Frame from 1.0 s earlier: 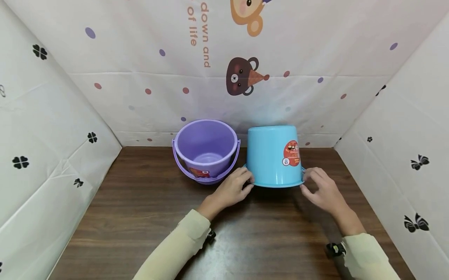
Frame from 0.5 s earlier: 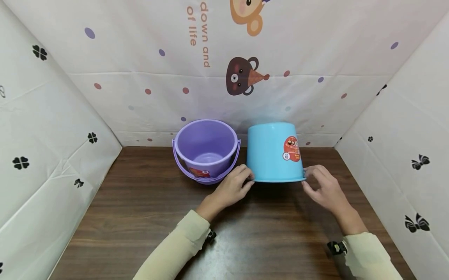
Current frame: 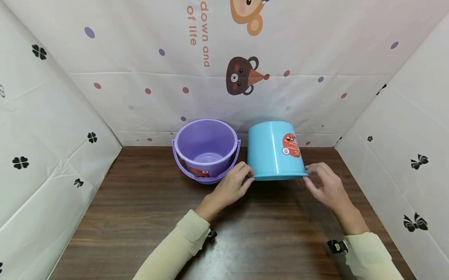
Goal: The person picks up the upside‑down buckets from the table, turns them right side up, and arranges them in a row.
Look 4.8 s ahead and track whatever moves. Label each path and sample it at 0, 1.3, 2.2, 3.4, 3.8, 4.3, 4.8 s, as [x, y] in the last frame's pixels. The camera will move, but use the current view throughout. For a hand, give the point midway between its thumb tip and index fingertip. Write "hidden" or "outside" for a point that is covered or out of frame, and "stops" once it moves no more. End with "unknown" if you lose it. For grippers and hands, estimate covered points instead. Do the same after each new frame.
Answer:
light blue plastic bucket: [274, 152] [277, 160] [276, 160] [279, 162] [279, 162] [281, 160] [284, 157]
left hand: [255, 178] [255, 173] [250, 179] [251, 177] [251, 172] [251, 165] [251, 158]
right hand: [310, 176] [313, 173] [314, 178] [316, 176] [317, 174] [321, 169] [325, 162]

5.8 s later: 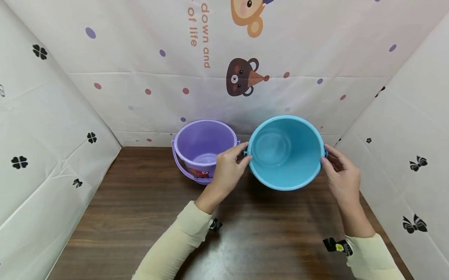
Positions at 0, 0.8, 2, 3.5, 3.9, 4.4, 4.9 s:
left hand: [253, 150] [256, 140] [258, 138] [259, 150] [257, 148] stops
right hand: [328, 151] [325, 144] [319, 144] [317, 152] [315, 152] stops

